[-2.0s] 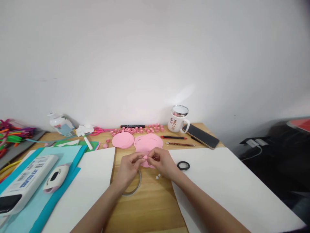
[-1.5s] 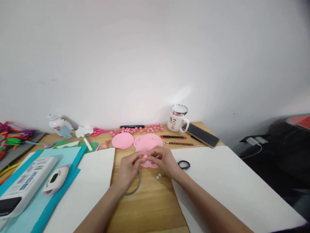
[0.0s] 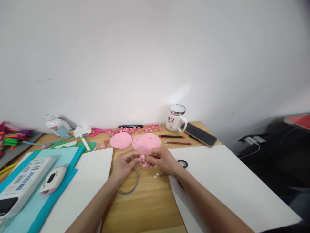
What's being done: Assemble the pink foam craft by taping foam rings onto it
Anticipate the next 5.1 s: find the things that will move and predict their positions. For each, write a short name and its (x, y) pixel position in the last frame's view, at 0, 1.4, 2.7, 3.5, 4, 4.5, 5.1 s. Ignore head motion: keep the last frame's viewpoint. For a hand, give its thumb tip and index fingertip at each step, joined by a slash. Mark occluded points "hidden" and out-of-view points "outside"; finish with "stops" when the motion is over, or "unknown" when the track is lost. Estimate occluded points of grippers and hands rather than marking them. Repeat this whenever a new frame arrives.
left hand: (144, 159)/(145, 156) (142, 158)/(143, 156) (145, 159)/(146, 153) (141, 155)/(142, 153) (143, 157)/(145, 156) (144, 155)/(146, 149) (145, 157)/(144, 154)
right hand: (145, 158)/(144, 161) (148, 156)/(145, 158) (144, 157)/(143, 156) (146, 155)/(143, 154) (145, 159)/(141, 159) (145, 157)/(144, 153) (144, 159)/(143, 155)

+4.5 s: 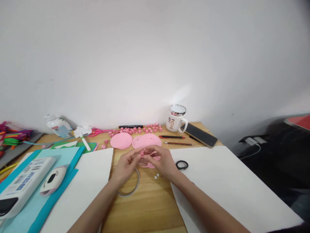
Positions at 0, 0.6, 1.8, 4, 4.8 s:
small pink rolled rose: (142, 153) (143, 156) (144, 155) (157, 121) hidden
left hand: (144, 155)/(146, 150) (145, 158)/(145, 155) (143, 155)/(146, 155) (134, 155)/(137, 150) (134, 155)/(137, 149)
right hand: (145, 157)/(144, 153) (144, 160)/(144, 156) (146, 154)/(145, 155) (160, 122)/(158, 121) (156, 126)/(157, 123)

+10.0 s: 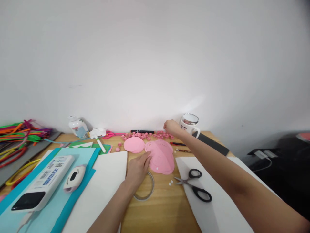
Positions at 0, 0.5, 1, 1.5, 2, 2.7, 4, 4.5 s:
left hand: (150, 158)/(152, 153) (150, 158)/(152, 153) (150, 157)/(152, 153) (150, 157)/(152, 153) (150, 158)/(152, 153) (150, 157)/(152, 153) (143, 160)/(152, 153) (144, 160)/(152, 154)

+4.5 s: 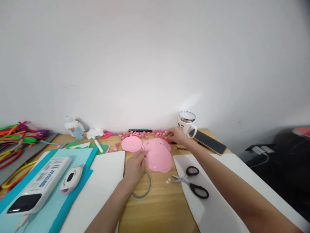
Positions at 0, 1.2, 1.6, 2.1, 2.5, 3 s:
right hand: (169, 138)/(167, 137) (168, 135)/(167, 136) (170, 135)/(167, 136) (169, 136)/(168, 138) (170, 132)/(167, 131) (170, 133)/(169, 135)

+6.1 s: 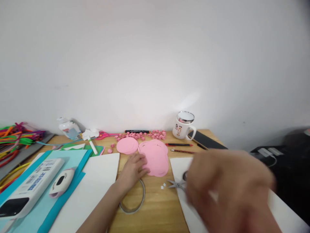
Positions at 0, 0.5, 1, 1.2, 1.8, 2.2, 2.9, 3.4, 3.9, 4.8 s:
pink spiral-cut foam disc: (155, 166) (153, 164) (152, 161) (151, 160) (146, 152) (146, 155) (142, 165) (143, 167) (139, 168) (138, 167)
left hand: (148, 170)/(148, 164) (147, 170)/(148, 159) (143, 165)/(147, 154) (143, 163)/(145, 152) (140, 156)/(138, 147) (138, 153)/(138, 149) (143, 158)/(143, 156) (141, 155)/(143, 154) (141, 155)/(141, 158) (140, 154)/(139, 158)
right hand: (197, 216)/(176, 206) (160, 158)/(152, 149) (159, 161)/(150, 151) (160, 161)/(151, 150) (150, 146)/(150, 150) (150, 153)/(142, 142) (144, 165)/(148, 164) (144, 158)/(144, 157) (142, 155)/(140, 155) (142, 158)/(140, 155)

